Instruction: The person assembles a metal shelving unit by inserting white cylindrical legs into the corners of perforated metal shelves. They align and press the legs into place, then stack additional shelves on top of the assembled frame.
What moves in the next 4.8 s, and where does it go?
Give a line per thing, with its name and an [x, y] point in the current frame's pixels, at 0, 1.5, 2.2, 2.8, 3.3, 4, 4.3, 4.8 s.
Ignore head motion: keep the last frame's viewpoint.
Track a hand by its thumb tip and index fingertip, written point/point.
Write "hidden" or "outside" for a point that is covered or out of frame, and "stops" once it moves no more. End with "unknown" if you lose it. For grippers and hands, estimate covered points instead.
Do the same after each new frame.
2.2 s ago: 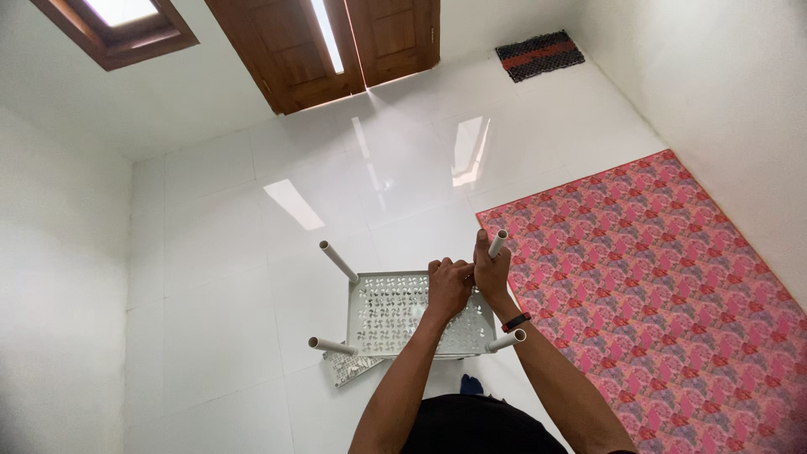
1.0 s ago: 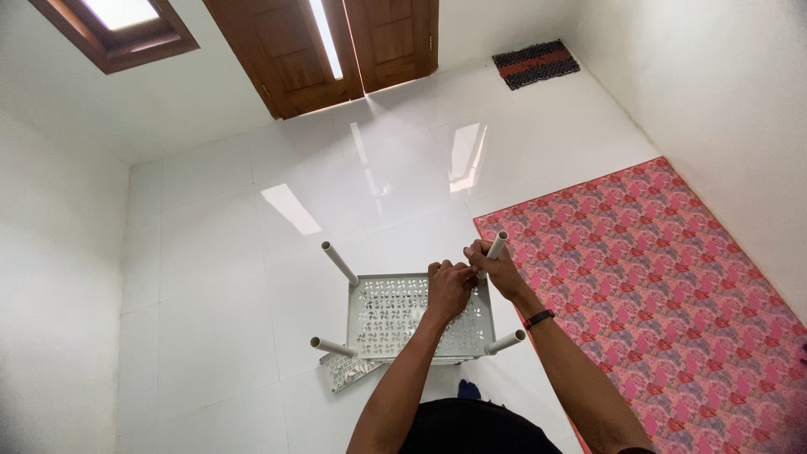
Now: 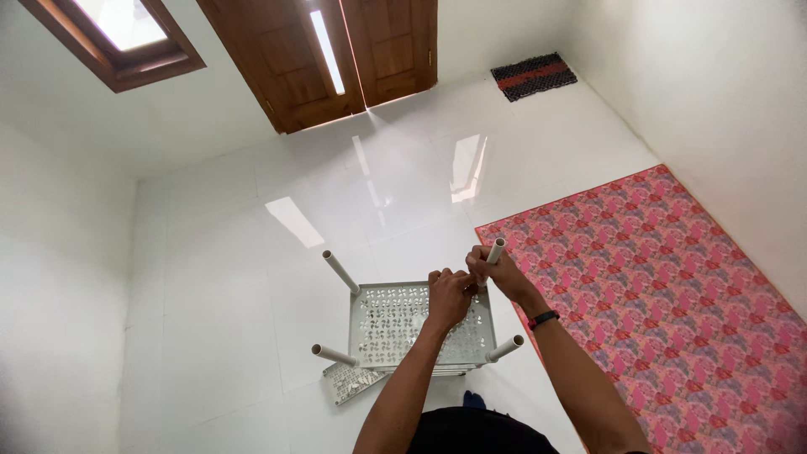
white cylindrical leg: [493, 257] [492, 256] [491, 256] [491, 257] [492, 258] [488, 259] [496, 276] [496, 276]
left hand: [474, 288]/[479, 284] [475, 287]/[477, 285] [475, 287]/[478, 282] [475, 287]/[483, 282] [474, 287]/[477, 285] [460, 284]/[460, 269] [447, 313]/[449, 302] [359, 412]/[366, 399]
right hand: [469, 256]/[482, 272] [478, 242]/[481, 272] [472, 247]/[481, 275] [465, 262]/[484, 279] [474, 246]/[481, 273] [482, 265]/[493, 236] [494, 262]/[510, 227] [370, 391]/[366, 367]

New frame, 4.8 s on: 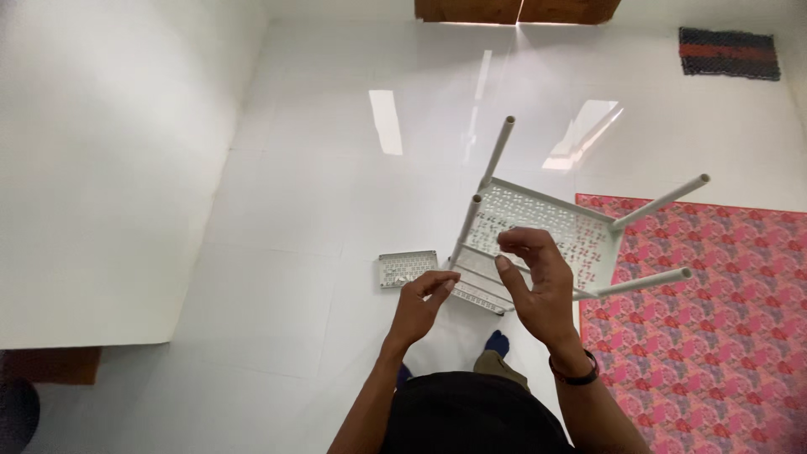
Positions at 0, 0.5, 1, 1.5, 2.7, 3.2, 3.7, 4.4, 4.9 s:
perforated shelf tray with small parts: [409, 269] [409, 269] [409, 269] [409, 269] [380, 297] [385, 291] [412, 299] [493, 324] [529, 312]
left hand: [451, 283]/[458, 276] [335, 299]/[342, 291] [336, 291]/[341, 286] [353, 306]/[358, 305] [345, 304]/[345, 304] [341, 289]/[343, 290] [343, 289]/[344, 289] [359, 305]/[372, 291] [400, 291]/[411, 277]
right hand: [499, 259]/[506, 237] [373, 298]/[375, 288] [373, 284]/[379, 277] [398, 288]/[406, 283] [414, 295]/[417, 288] [429, 297]/[433, 292] [477, 326]/[483, 311] [633, 435]/[654, 397] [684, 418]/[700, 383]

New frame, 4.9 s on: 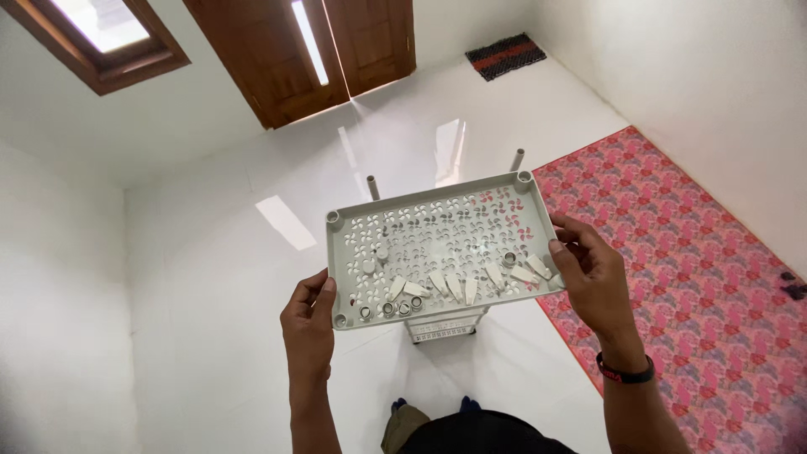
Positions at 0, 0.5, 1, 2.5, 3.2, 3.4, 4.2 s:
perforated shelf tray with small parts: [440, 251] [461, 214] [452, 210] [437, 221] [426, 219] [432, 219] [436, 221]
left hand: [328, 282]/[335, 271] [355, 252]/[358, 246] [353, 249]/[356, 242] [333, 282]/[358, 274] [353, 286]/[361, 276] [355, 286]/[363, 275] [351, 276]/[365, 287]
right hand: [555, 243]/[551, 217] [557, 221]/[554, 201] [542, 220]/[540, 204] [398, 267]/[393, 248] [358, 287]/[343, 269] stops

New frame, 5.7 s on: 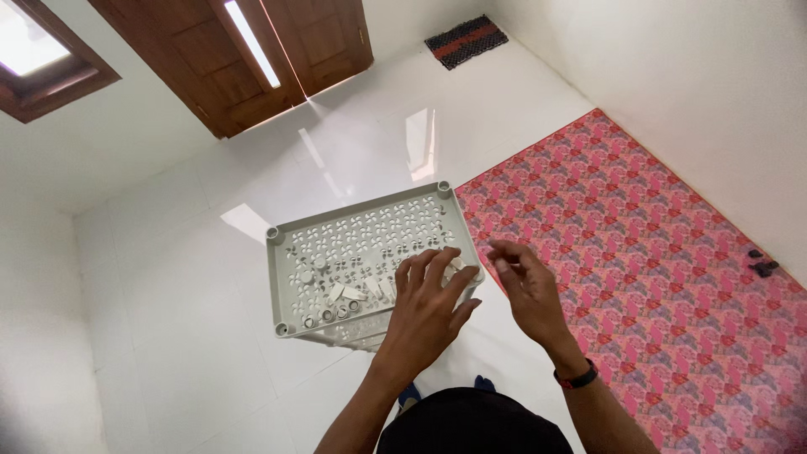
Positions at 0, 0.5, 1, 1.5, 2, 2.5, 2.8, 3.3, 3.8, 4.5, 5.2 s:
left hand: [476, 303]/[474, 270] [480, 295]/[492, 270] [481, 292]/[487, 273] [486, 295]/[484, 255] [482, 299]/[487, 256] [480, 298]/[487, 260] [481, 297]/[487, 257] [480, 297]/[487, 258] [479, 296]/[487, 260] stops
right hand: [499, 264]/[491, 243] [482, 284]/[463, 278] [480, 283]/[456, 273] [484, 278]/[452, 280] [474, 275]/[454, 283] [477, 274]/[458, 281] [476, 273]/[459, 279] [479, 273]/[459, 275] [479, 273]/[464, 284] stops

